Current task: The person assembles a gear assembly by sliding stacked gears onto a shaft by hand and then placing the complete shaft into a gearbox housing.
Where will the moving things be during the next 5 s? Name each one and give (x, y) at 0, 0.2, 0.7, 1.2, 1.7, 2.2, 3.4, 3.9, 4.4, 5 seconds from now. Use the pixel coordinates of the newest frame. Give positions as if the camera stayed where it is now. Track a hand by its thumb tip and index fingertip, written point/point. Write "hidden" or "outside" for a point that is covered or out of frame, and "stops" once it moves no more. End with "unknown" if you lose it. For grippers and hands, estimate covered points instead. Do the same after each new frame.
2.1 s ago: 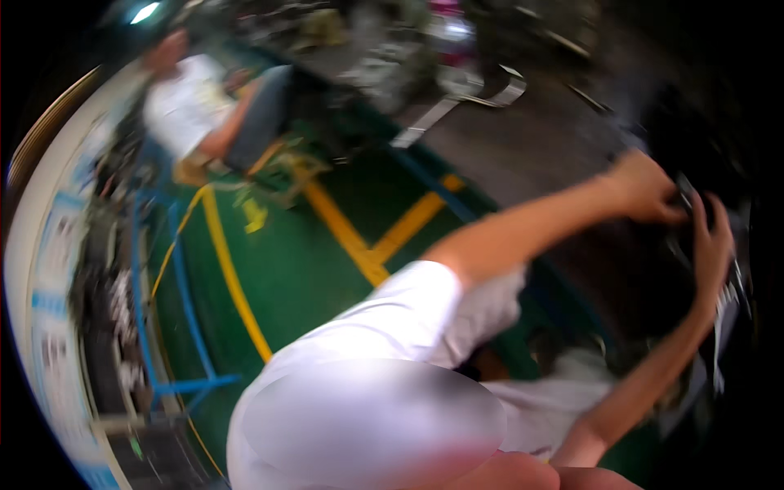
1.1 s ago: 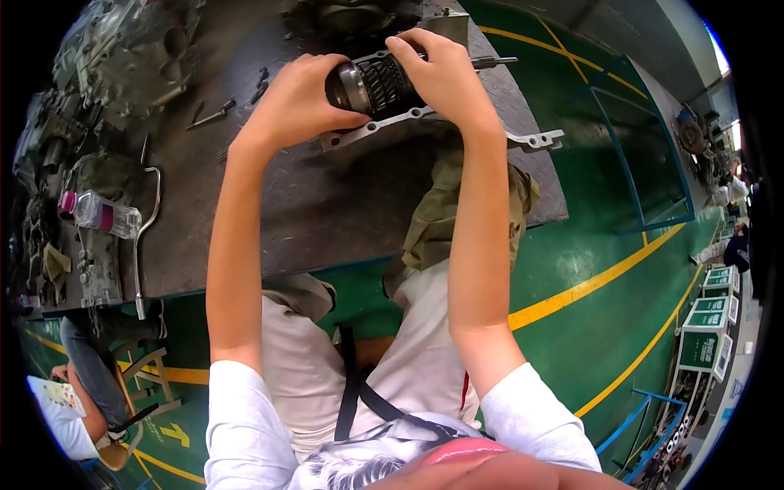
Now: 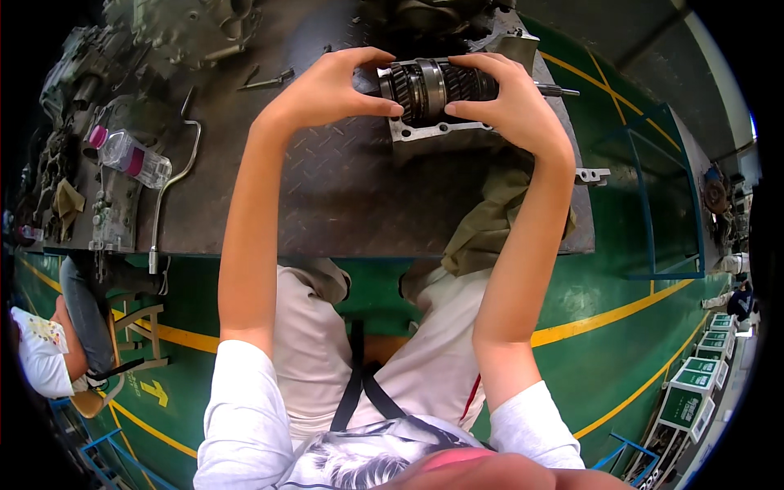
steel shaft with stacked gears: (435, 89) (434, 89) (431, 89) (446, 86) (447, 84) (421, 87) (410, 78) (397, 78) (393, 75) (410, 77)
left hand: (396, 112)/(391, 62) (396, 115)/(390, 63) (397, 113)/(394, 64) (439, 114)/(425, 56) (433, 108)/(421, 55) (414, 102)/(412, 56) (402, 100)/(400, 56) (394, 98)/(388, 60) (388, 99)/(389, 59) (386, 101)/(391, 61)
right hand: (457, 103)/(462, 62) (448, 109)/(449, 64) (441, 111)/(441, 63) (465, 68)/(473, 46) (465, 54)/(476, 44) (423, 67)/(438, 61) (389, 89)/(417, 72) (396, 89)/(417, 77) (391, 86)/(410, 71) (394, 92)/(408, 70)

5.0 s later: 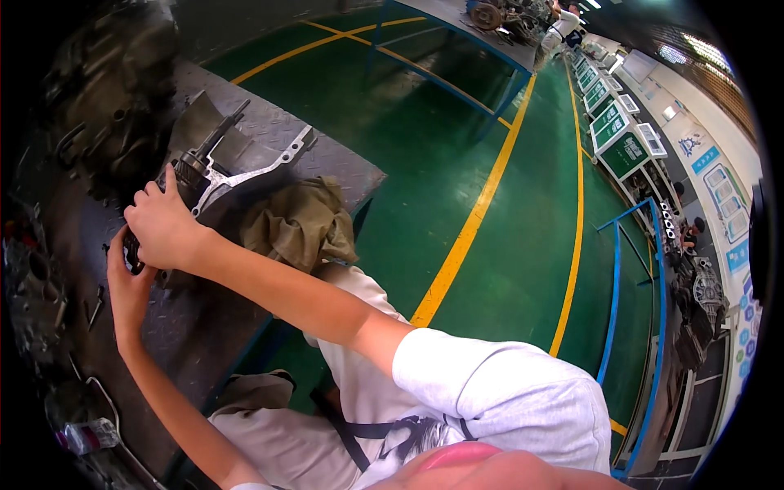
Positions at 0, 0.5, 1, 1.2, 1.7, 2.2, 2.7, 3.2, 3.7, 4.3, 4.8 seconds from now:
steel shaft with stacked gears: (147, 224) (150, 221) (153, 219) (159, 214) (157, 217) (159, 213) (158, 214) (161, 213) (157, 215) (144, 227) (143, 229)
right hand: (147, 245)/(142, 221) (142, 245)/(140, 223) (145, 245)/(140, 223) (148, 243)/(142, 222) (146, 245)/(140, 224) (146, 242)/(141, 222) (144, 242)/(140, 221) (149, 243)/(142, 222) (146, 244)/(139, 223) (155, 236)/(146, 219) (158, 233)/(144, 223)

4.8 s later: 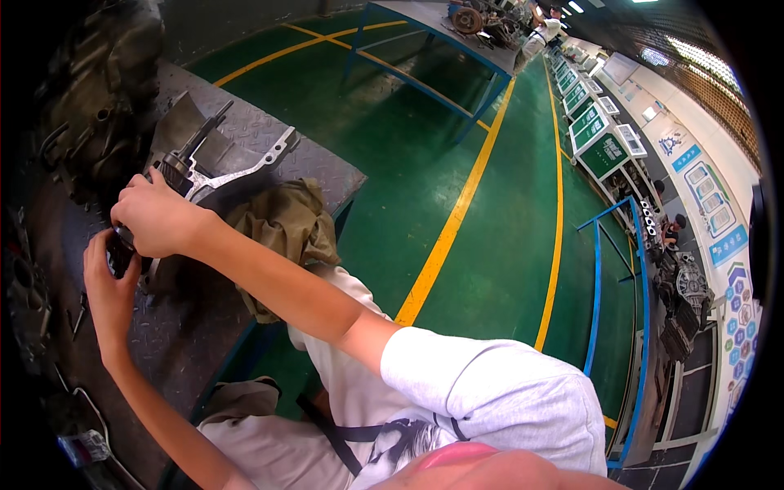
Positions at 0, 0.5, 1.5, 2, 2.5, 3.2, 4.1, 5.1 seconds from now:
steel shaft with stacked gears: (125, 233) (126, 231) (144, 216) (133, 208) (141, 206) (154, 198) (151, 205) (141, 224)
left hand: (128, 255)/(111, 230) (128, 255)/(108, 224) (163, 235)/(128, 210) (155, 228)/(125, 222) (147, 228)/(126, 239) (112, 245)/(124, 263) (119, 272)/(119, 287) (112, 274)/(116, 286)
right hand: (140, 237)/(126, 227) (141, 235)/(126, 225) (137, 196)/(130, 181) (133, 185)/(120, 171) (138, 181)/(133, 167) (171, 145)/(172, 126) (168, 147)/(168, 131) (131, 183)/(124, 157)

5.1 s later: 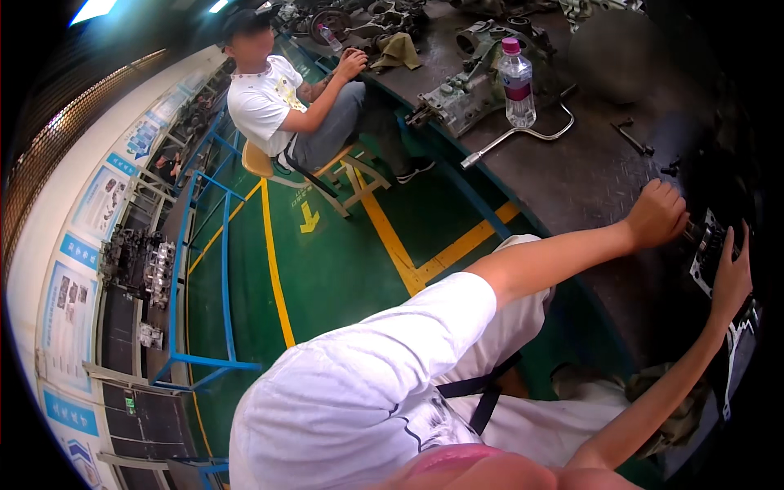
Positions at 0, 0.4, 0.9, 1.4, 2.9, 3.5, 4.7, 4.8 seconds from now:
steel shaft with stacked gears: (713, 250) (716, 251) (721, 257) (728, 273) (722, 259) (719, 255) (727, 268) (727, 268)
left hand: (686, 211)/(676, 213) (683, 213)/(670, 219) (676, 215)/(671, 206) (676, 206)/(664, 204) (686, 212)/(674, 214) (687, 210)/(676, 216) (498, 142)/(472, 138) (503, 135)/(478, 134)

